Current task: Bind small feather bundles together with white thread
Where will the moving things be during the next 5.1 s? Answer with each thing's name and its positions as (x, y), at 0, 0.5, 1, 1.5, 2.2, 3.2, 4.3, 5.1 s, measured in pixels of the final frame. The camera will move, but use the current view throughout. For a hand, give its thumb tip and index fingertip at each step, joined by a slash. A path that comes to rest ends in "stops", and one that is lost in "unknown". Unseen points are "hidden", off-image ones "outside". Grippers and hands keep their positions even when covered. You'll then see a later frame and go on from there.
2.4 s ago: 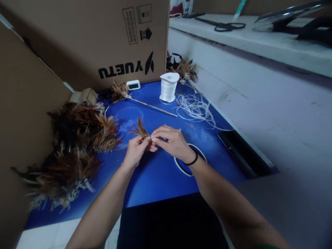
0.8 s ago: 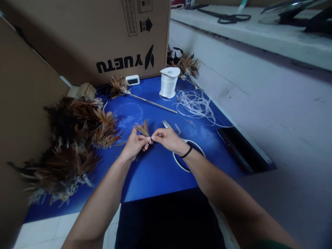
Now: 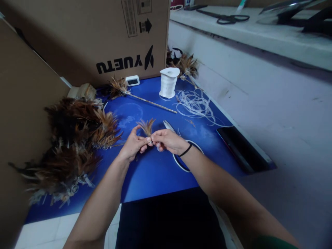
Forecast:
small brown feather bundle: (148, 131) (153, 127) (151, 128) (151, 129) (153, 133) (154, 133) (160, 139) (158, 138)
short length of white thread: (152, 141) (161, 146) (162, 149) (157, 143) (163, 146) (158, 137) (157, 131) (164, 132)
left hand: (154, 137)/(143, 126) (153, 137)/(149, 131) (153, 137)/(153, 138) (151, 135)/(152, 134) (154, 137)/(149, 134) (154, 138)/(149, 133) (161, 143)/(157, 143) (155, 138)/(153, 138)
right hand: (151, 139)/(152, 140) (154, 135)/(156, 136) (154, 138)/(156, 139) (155, 136)/(155, 137) (157, 135)/(155, 137) (160, 134)/(158, 137) (162, 124)/(160, 119) (169, 123)/(164, 122)

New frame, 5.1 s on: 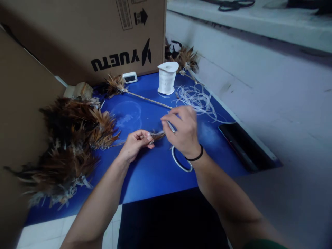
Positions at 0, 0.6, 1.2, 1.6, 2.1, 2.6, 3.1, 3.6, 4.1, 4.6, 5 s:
small brown feather bundle: (156, 137) (153, 140) (150, 134) (149, 135) (146, 133) (148, 133) (147, 132) (149, 129) (149, 129) stops
short length of white thread: (162, 131) (168, 115) (167, 115) (163, 122) (157, 124) (158, 123) (157, 123) (158, 117) stops
left hand: (153, 138)/(150, 137) (153, 138)/(150, 138) (149, 137)/(145, 138) (151, 137)/(144, 138) (149, 137)/(143, 136) (150, 137)/(145, 136) (150, 136)/(145, 136) (150, 136)/(146, 137) (149, 136)/(145, 137) (149, 136)/(145, 135) (147, 135)/(147, 134)
right hand: (166, 121)/(162, 120) (154, 135)/(153, 138) (151, 137)/(151, 140) (154, 136)/(149, 138) (150, 136)/(149, 137) (150, 136)/(149, 136) (151, 134)/(150, 136) (151, 135)/(150, 135) stops

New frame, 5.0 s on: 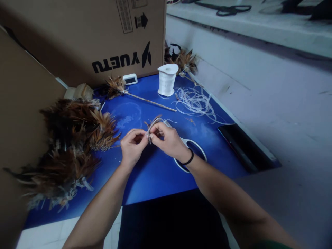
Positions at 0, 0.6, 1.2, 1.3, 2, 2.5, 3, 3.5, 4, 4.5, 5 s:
small brown feather bundle: (151, 128) (151, 127) (151, 125) (150, 125) (152, 126) (153, 126) (154, 126) (155, 124) (156, 121) (155, 121) (149, 131)
short length of white thread: (159, 119) (159, 120) (158, 123) (158, 123) (157, 123) (153, 127) (152, 125) (152, 125) (152, 124) (151, 124) (148, 125)
left hand: (148, 136)/(147, 135) (149, 137)/(147, 136) (149, 137)/(148, 136) (150, 137)/(148, 136) (149, 137)/(147, 135) (149, 136)/(146, 135) (146, 134)/(141, 135) (146, 135)/(141, 135) (146, 134)/(141, 135) (145, 133)/(141, 134) (143, 133)/(137, 135)

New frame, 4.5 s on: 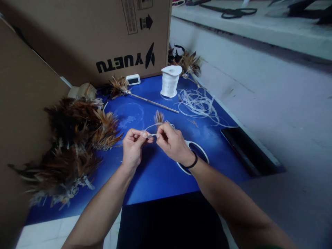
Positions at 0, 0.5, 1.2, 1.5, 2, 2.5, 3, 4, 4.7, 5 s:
small brown feather bundle: (158, 122) (152, 131) (153, 138) (149, 140) (152, 142) (153, 135) (143, 128) (127, 123) (126, 121) (129, 122)
short length of white thread: (154, 124) (152, 126) (153, 125) (152, 127) (152, 127) (152, 124) (161, 125) (164, 125) (165, 138) (166, 138)
large silver scissors: (187, 146) (187, 146) (187, 146) (187, 146) (187, 146) (187, 146) (183, 146) (208, 161) (166, 181) (164, 174)
left hand: (148, 133)/(143, 135) (146, 133)/(140, 135) (146, 133)/(141, 134) (146, 133)/(141, 135) (145, 133)/(140, 135) (143, 130)/(138, 132) (144, 130)/(139, 126) (141, 131)/(138, 123) (140, 135)/(140, 128) (142, 137)/(143, 131)
right hand: (159, 135)/(159, 136) (157, 136)/(155, 134) (155, 138)/(150, 139) (154, 140)/(148, 144) (154, 137)/(151, 140) (161, 133)/(155, 130) (175, 134)/(175, 134) (195, 165)/(198, 145) (167, 177)/(157, 173) (161, 172)/(158, 166)

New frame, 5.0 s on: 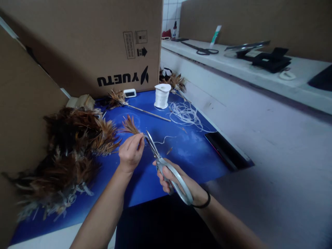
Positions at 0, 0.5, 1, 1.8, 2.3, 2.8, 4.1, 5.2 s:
small brown feather bundle: (132, 127) (135, 128) (136, 128) (131, 129) (76, 177) (69, 174) hidden hidden
large silver scissors: (164, 166) (163, 161) (163, 160) (202, 158) (201, 156) (199, 155) (202, 155) (202, 155)
left hand: (142, 140)/(144, 135) (145, 142)/(147, 137) (145, 141)/(147, 137) (145, 139)/(146, 135) (93, 191)/(101, 180) (68, 197)/(79, 182) (111, 152)/(109, 149) (107, 149)/(106, 150)
right hand: (161, 166)/(157, 165) (157, 160)/(156, 163) (159, 161)/(157, 163) (200, 162)/(205, 156) unknown

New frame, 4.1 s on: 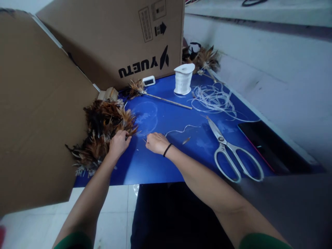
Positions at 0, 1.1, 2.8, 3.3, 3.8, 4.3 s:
thin bunch of loose brown feathers: hidden (128, 132) (146, 124) (159, 121) (158, 122) (162, 123)
right hand: (148, 143)/(148, 144) (132, 134)/(132, 133) (145, 124)/(152, 119) (156, 124)/(161, 119) (155, 124)/(157, 118) (166, 111)/(165, 113)

